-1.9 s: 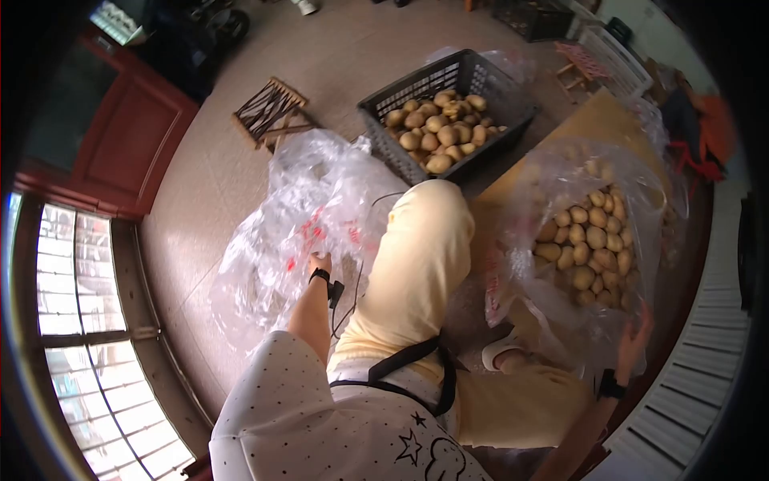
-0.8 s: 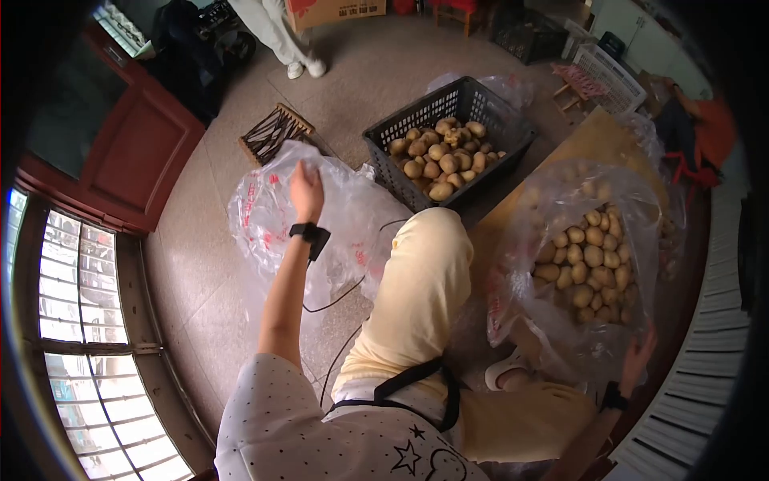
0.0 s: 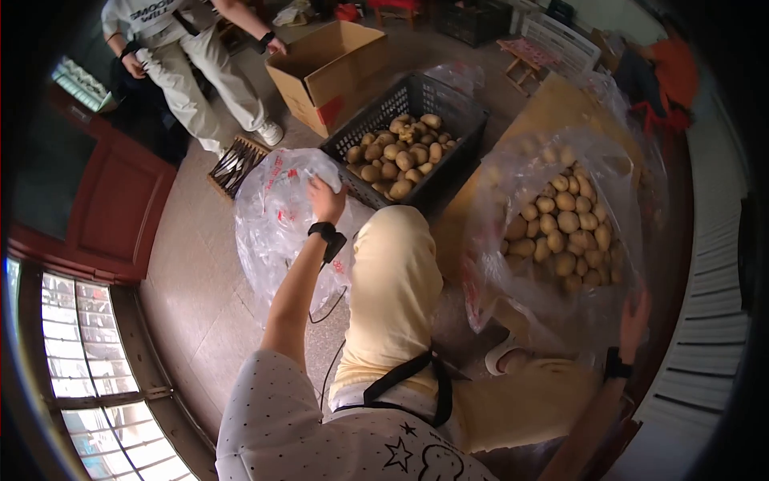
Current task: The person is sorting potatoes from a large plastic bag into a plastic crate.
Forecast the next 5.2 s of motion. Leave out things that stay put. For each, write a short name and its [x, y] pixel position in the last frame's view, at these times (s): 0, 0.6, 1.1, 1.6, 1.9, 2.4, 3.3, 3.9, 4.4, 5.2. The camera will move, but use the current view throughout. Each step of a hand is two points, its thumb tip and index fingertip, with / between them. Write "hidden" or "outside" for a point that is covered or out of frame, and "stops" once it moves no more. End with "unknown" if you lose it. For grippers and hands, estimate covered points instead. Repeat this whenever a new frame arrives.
empty clear plastic bag with red print: [288, 222] [305, 195] stops
yellowish potato: hidden [573, 266] [568, 252] [563, 240] [573, 254] [564, 241] [570, 261] [569, 250] [418, 150] hidden
left hand: [345, 185]/[312, 172] [516, 174]/[525, 156] [541, 228]/[549, 216] [548, 223]/[560, 206] [557, 264]/[585, 229] [568, 256]/[556, 243] [575, 246]/[556, 246] [565, 268]/[561, 243] [433, 144]/[405, 143] [515, 171]/[514, 163]
right hand: [630, 299]/[641, 277] [587, 266]/[591, 275] [549, 252]/[571, 237] [555, 242]/[569, 241] [582, 246]/[576, 271] [578, 259]/[567, 274] [572, 259]/[564, 263] [582, 249]/[547, 270] [570, 269]/[571, 259] [570, 274]/[573, 269]

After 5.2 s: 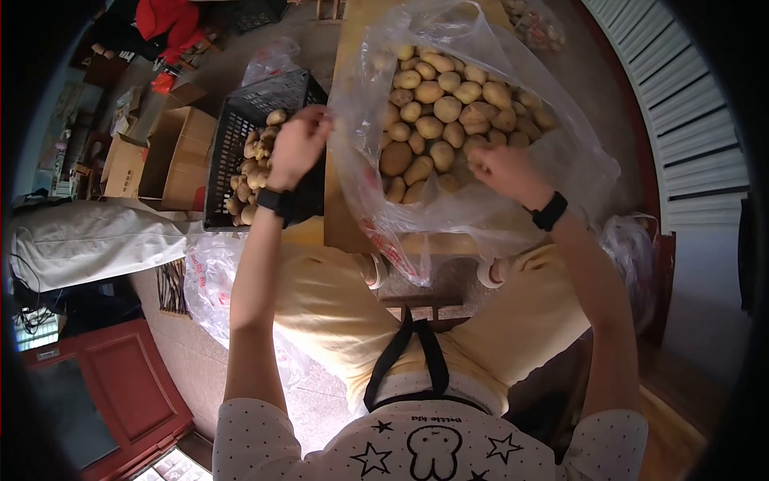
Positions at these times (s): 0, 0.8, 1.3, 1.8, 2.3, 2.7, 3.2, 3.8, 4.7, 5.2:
light brown potato: [447, 184] [447, 186] [452, 183] [443, 158] [407, 133] [277, 143] hidden hidden hidden hidden
large oval potato: hidden hidden hidden hidden [434, 156] [434, 156] [434, 156] [434, 156] [434, 156] [466, 154]
left hand: [330, 123]/[328, 114] [413, 166]/[415, 151] [410, 163]/[412, 147] [421, 173]/[429, 131] [414, 152]/[405, 135] [266, 131]/[290, 142] [252, 151]/[263, 154] [294, 85]/[327, 106] [302, 83]/[340, 109] [303, 85]/[340, 112]
right hand: [475, 167]/[476, 159] [446, 207]/[457, 177] [451, 206]/[472, 185] [443, 169]/[469, 185] [440, 137]/[438, 180] [443, 166]/[456, 176] [457, 164]/[468, 168] [519, 189]/[535, 179] [469, 165]/[486, 136] [474, 178]/[485, 146]

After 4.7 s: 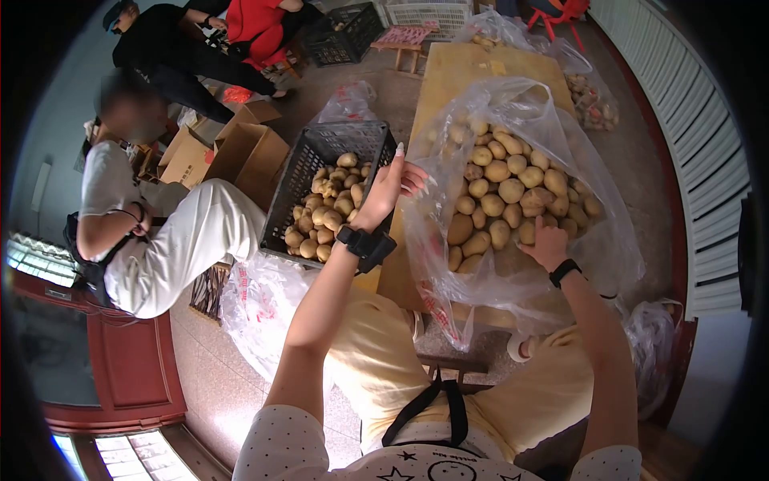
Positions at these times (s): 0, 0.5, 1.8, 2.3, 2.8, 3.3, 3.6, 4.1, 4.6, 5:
large oval potato: [527, 232] [525, 238] [490, 235] [488, 267] [492, 262] [503, 250] [495, 245] [325, 202] [322, 222] [320, 237]
left hand: [398, 148]/[425, 178] [398, 149]/[424, 181] [499, 224]/[495, 237] [500, 242]/[497, 271] [488, 225]/[496, 261] [493, 278]/[515, 221] [494, 270]/[498, 242] [338, 193]/[319, 205] [320, 197]/[317, 199] [350, 146]/[353, 168]
right hand: [522, 246]/[541, 220] [524, 258]/[538, 229] [538, 234]/[536, 228] [507, 291]/[505, 244] [504, 285]/[508, 249] [521, 239]/[498, 272] [521, 234]/[497, 279] [507, 256]/[497, 277] [500, 263]/[497, 280] [500, 266]/[521, 295]

